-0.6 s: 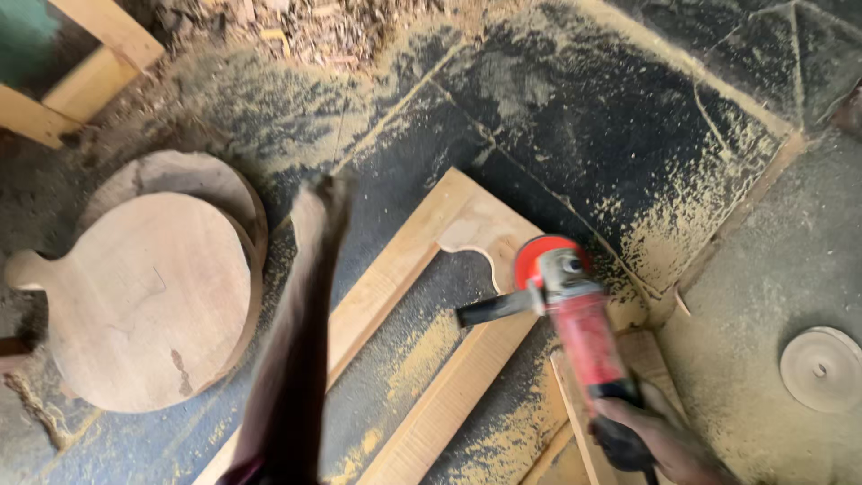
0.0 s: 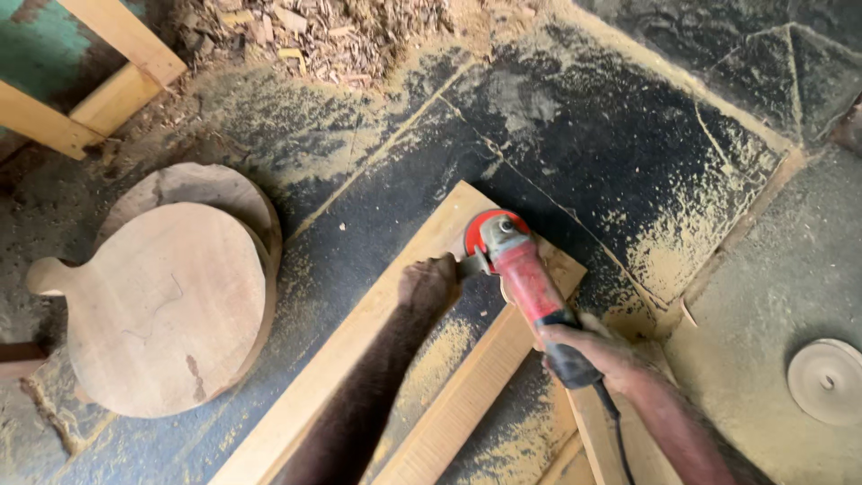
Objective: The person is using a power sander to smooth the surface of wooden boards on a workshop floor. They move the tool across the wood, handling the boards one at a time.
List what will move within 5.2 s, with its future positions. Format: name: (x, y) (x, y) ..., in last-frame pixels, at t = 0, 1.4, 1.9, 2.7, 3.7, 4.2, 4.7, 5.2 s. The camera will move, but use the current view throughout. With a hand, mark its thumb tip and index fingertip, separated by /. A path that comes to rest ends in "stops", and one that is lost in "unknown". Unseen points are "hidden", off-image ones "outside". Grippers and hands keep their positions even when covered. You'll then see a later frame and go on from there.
red angle grinder sander: (529, 288) (537, 271) (537, 256) (446, 289) (552, 374) (585, 324) (587, 347) (611, 343)
left hand: (453, 266)/(437, 272) (464, 262)/(450, 262) (463, 244)/(450, 247) (380, 286)/(373, 297) (479, 333)/(468, 334) (507, 298)/(497, 296) (503, 321)/(487, 324) (533, 326)/(514, 332)
right hand: (542, 330)/(538, 317) (558, 315)/(550, 321) (554, 300)/(548, 297) (469, 334)/(471, 334) (567, 424)/(560, 422) (602, 376)/(590, 378) (614, 397)/(605, 394) (643, 400)/(633, 393)

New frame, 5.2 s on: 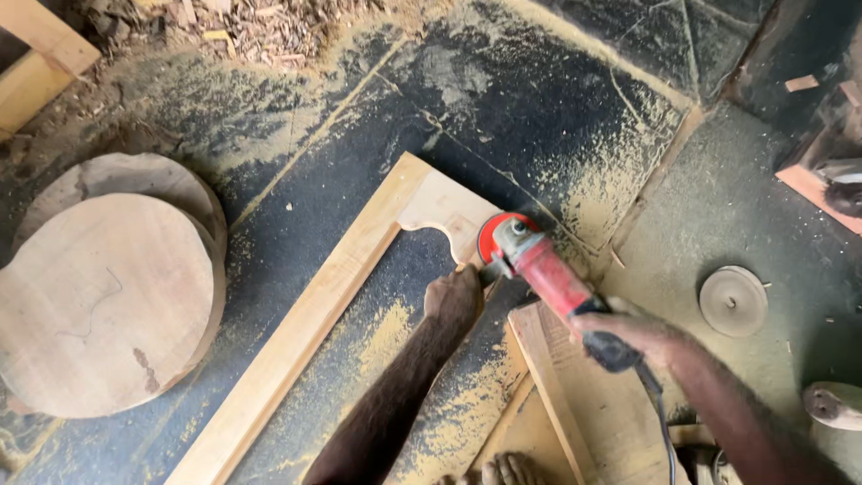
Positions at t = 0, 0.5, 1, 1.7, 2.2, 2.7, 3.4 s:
red angle grinder sander: (551, 283) (554, 269) (556, 281) (539, 324) (549, 279) (540, 282) (560, 270)
left hand: (482, 280)/(466, 289) (479, 271)/(464, 279) (478, 287)/(466, 289) (473, 327)/(456, 335) (477, 284)/(460, 291) (468, 290)/(453, 294) (484, 276)/(470, 280)
right hand: (580, 326)/(573, 324) (582, 311)/(578, 313) (586, 318)/(584, 315) (569, 363)/(568, 355) (582, 318)/(579, 316) (568, 330)/(565, 335) (590, 310)/(581, 318)

